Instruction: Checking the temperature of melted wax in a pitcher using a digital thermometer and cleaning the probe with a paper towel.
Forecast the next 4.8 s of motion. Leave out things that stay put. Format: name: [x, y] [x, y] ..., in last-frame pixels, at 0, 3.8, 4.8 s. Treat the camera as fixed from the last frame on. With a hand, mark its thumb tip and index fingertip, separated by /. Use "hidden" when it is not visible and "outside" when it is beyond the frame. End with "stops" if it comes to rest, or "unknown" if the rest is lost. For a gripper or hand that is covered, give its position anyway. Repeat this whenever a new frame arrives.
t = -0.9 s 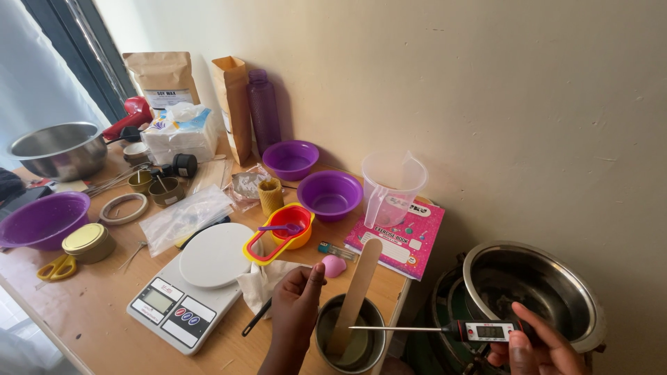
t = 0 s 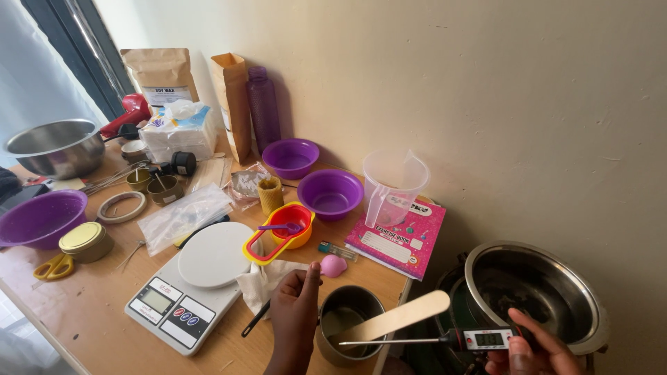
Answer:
digital probe thermometer: [465, 340] [448, 321] [449, 325]
flat wooden stirring stick: [394, 319] [322, 346] [327, 355]
left hand: [315, 264]/[320, 287] [303, 351]/[293, 350] [306, 354]/[298, 357]
right hand: [518, 339]/[513, 313] [495, 331]/[493, 307] [498, 335]/[495, 312]

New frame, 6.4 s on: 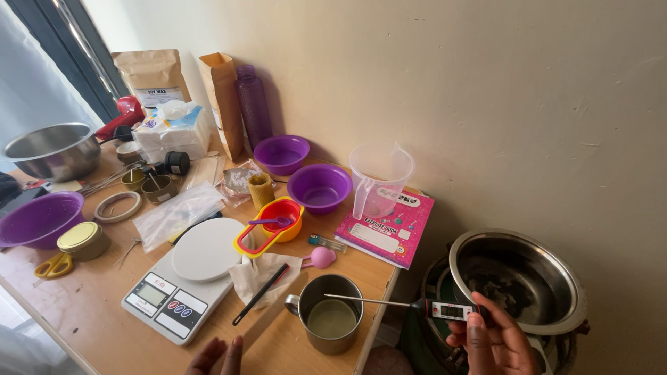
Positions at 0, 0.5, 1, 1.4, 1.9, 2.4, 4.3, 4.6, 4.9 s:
digital probe thermometer: [431, 308] [431, 308] [447, 317] [437, 330] [411, 332] [403, 327] [377, 316] stops
flat wooden stirring stick: [263, 321] [248, 339] stops
left hand: [240, 339]/[220, 342] [276, 289]/[287, 291] [296, 249]/[306, 286] [301, 252]/[307, 289] [284, 268]/[310, 302] [277, 263]/[307, 296] [277, 258]/[299, 292] stops
right hand: [474, 317]/[475, 297] [476, 317]/[475, 297] [495, 326]/[499, 301] [480, 339]/[485, 310] [445, 332]/[449, 310] [438, 330]/[442, 305] unknown

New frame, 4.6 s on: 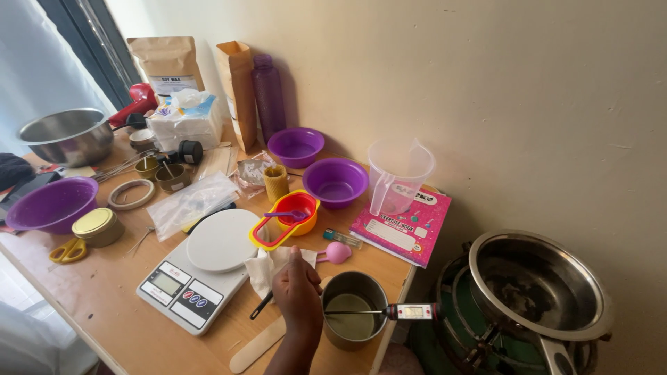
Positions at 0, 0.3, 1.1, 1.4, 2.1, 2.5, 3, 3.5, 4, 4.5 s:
digital probe thermometer: [398, 311] [398, 311] [419, 320] stops
left hand: [293, 250]/[315, 285] [293, 251]/[315, 287] [302, 263]/[326, 300] stops

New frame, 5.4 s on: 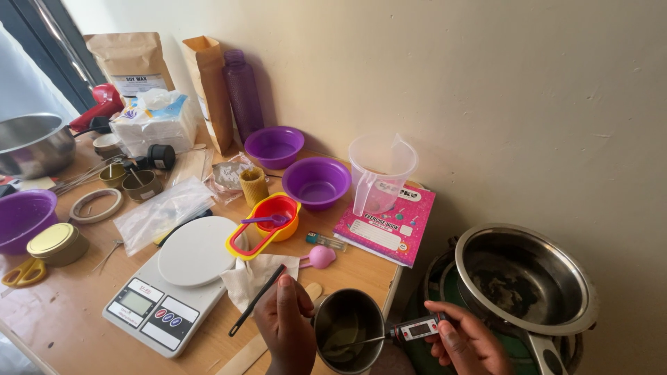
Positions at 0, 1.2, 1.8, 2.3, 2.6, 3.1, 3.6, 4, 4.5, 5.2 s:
digital probe thermometer: [402, 332] [395, 318] [391, 315] [384, 310] [384, 311] [395, 317] [396, 320] [396, 320] stops
small steel pitcher with handle: [348, 330] [339, 312] [342, 307] [333, 305] [333, 307] [344, 312] stops
left hand: [281, 278]/[309, 315] [261, 274]/[294, 307] [280, 272]/[298, 297] [272, 268]/[296, 290] [271, 270]/[286, 302] [277, 271]/[294, 313] [283, 289]/[296, 305] [287, 294]/[294, 308] stops
right hand: [445, 325]/[429, 305] [436, 321]/[424, 302] [430, 323]/[421, 303] [422, 319]/[412, 298] [423, 318]/[413, 298] [438, 319]/[426, 298] stops

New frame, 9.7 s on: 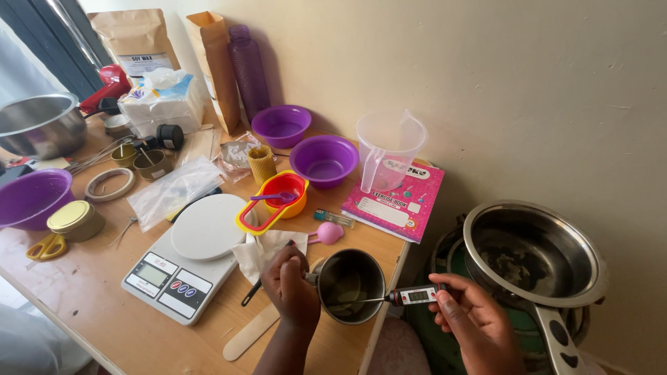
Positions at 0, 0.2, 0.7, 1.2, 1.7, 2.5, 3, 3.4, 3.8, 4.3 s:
right hand: [445, 296]/[432, 277] [445, 296]/[432, 278] [443, 306]/[434, 285] [449, 320]/[439, 295] [444, 309]/[434, 284] [443, 298]/[433, 276] stops

